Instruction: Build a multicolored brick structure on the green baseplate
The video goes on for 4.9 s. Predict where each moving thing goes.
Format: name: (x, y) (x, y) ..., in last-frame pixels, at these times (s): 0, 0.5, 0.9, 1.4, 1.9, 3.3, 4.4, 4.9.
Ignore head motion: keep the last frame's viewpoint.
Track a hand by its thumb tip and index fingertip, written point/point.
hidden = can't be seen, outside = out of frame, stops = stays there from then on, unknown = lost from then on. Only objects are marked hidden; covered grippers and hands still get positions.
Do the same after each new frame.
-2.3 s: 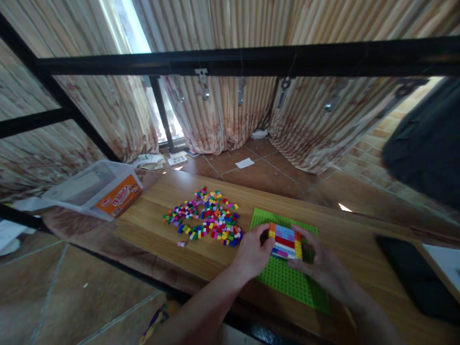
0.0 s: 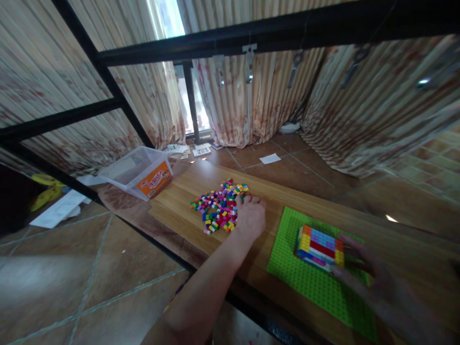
small teal brick: hidden hidden hidden hidden hidden hidden (329, 245) (343, 243)
left hand: (262, 211)/(264, 211) (222, 196)/(224, 191) (208, 192)/(206, 189) (218, 180)/(216, 176) (250, 188)/(241, 184) (264, 206)/(263, 203) (330, 249)/(329, 257) (329, 257)/(330, 265)

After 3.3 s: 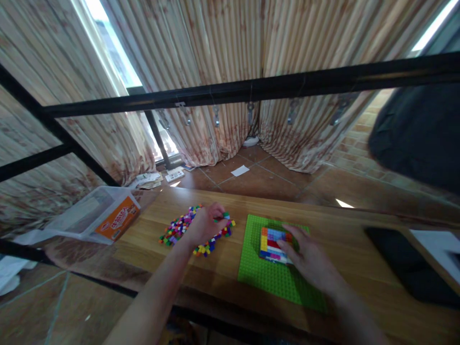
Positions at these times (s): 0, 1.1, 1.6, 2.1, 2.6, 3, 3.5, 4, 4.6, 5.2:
small teal brick: hidden (273, 242) (285, 236) (278, 228) (275, 230) (275, 230) hidden hidden hidden hidden
small light blue brick: hidden hidden (276, 250) (256, 231) (257, 231) (258, 232) (264, 234) (267, 236) hidden hidden
left hand: (227, 221)/(225, 218) (273, 245)/(276, 252) (276, 252)/(279, 258) (259, 233)/(260, 234) (260, 233)/(261, 234) (261, 234)/(262, 235) (266, 236)/(267, 233) (269, 240)/(271, 235) (229, 227)/(233, 229) (217, 226)/(220, 219)
right hand: (280, 240)/(279, 225) (275, 244)/(274, 243) (286, 237)/(284, 239) (282, 228)/(276, 229) (280, 229)/(273, 233) (278, 230)/(272, 233) (282, 236)/(277, 231) (271, 238)/(265, 237) (277, 239)/(275, 238) (276, 241)/(275, 239)

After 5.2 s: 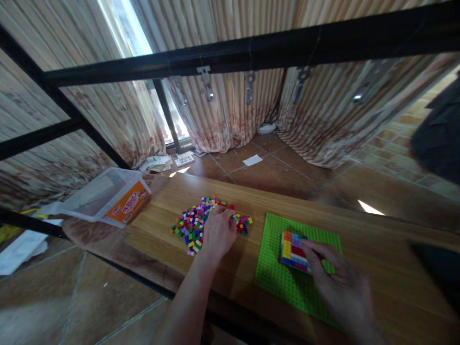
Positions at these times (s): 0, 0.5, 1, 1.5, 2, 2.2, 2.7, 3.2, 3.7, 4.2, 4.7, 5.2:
small yellow brick: (250, 220) (250, 220) (250, 220) (250, 220) (250, 220) (250, 220) (250, 220) (260, 214) (300, 248) (313, 241) (304, 238) (303, 236)
left hand: (232, 221)/(235, 214) (243, 224)/(247, 223) (224, 217)/(229, 212) (223, 218)/(228, 211) (216, 220)/(223, 218) (212, 218)/(218, 215) (254, 225)/(253, 217) (260, 219)/(264, 213) (299, 250)/(296, 233) (295, 247)/(292, 232) (278, 242)/(283, 238) (279, 243)/(285, 239)
right hand: (306, 251)/(302, 246) (309, 252)/(304, 247) (304, 252)/(298, 246) (304, 252)/(298, 246) (303, 253)/(298, 247) (303, 252)/(297, 247) (303, 251)/(296, 246) (326, 247)/(318, 242) (305, 252)/(293, 243) (319, 246)/(310, 243) (308, 238)/(304, 240) (306, 237)/(303, 233)

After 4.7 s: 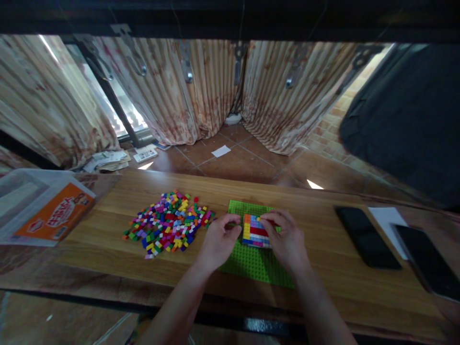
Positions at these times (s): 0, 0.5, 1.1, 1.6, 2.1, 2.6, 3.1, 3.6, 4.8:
left hand: (239, 228)/(243, 223) (239, 228)/(244, 224) (237, 230)/(244, 222) (230, 227)/(232, 220) (228, 232)/(233, 224) (199, 228)/(202, 225) (206, 228)/(205, 226) (214, 222)/(215, 219) (212, 218)/(207, 216)
right hand: (263, 219)/(260, 221) (261, 218)/(260, 216) (260, 218)/(258, 217) (280, 216)/(275, 221) (266, 221)/(266, 220) (263, 220)/(264, 216) (263, 219)/(263, 217) (269, 217)/(267, 214) (214, 240)/(204, 244)

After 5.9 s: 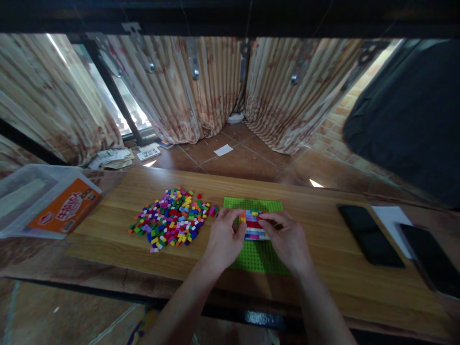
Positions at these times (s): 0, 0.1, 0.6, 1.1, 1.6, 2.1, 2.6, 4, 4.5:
small magenta brick: hidden hidden hidden hidden hidden hidden hidden (251, 224) (264, 213)
left hand: (242, 223)/(246, 214) (244, 225)/(247, 213) (247, 227)/(253, 216) (247, 228)/(252, 216) (249, 228)/(252, 214) (251, 230)/(253, 216) (202, 217)/(210, 203) (252, 227)/(252, 226) (211, 211)/(215, 211)
right hand: (261, 219)/(258, 219) (259, 218)/(256, 218) (257, 215)/(255, 217) (257, 216)/(253, 220) (261, 209)/(261, 205) (256, 212)/(255, 210) (262, 211)/(257, 211) (258, 223)/(252, 222) (268, 214)/(261, 212)

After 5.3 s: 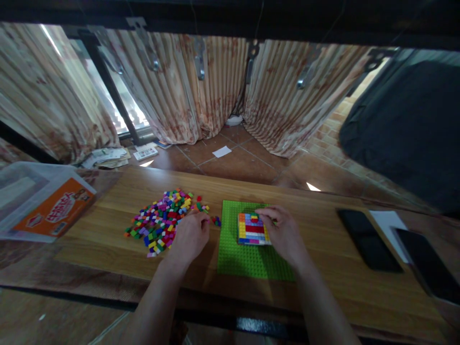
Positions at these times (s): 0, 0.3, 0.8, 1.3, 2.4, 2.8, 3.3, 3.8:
small dark green brick: hidden hidden hidden hidden hidden (243, 222) (248, 223) (262, 218)
left hand: (204, 221)/(210, 224) (205, 222)/(210, 226) (202, 224)/(210, 225) (210, 227)/(217, 225) (218, 222)/(225, 221) (241, 226)/(245, 220) (244, 227)/(250, 220) (238, 222)/(245, 218)
right hand: (262, 213)/(254, 214) (260, 214)/(253, 214) (261, 211)/(256, 207) (269, 212)/(265, 210) (270, 213)/(265, 211) (252, 227)/(244, 223) (251, 228)/(244, 223) (264, 219)/(260, 218)

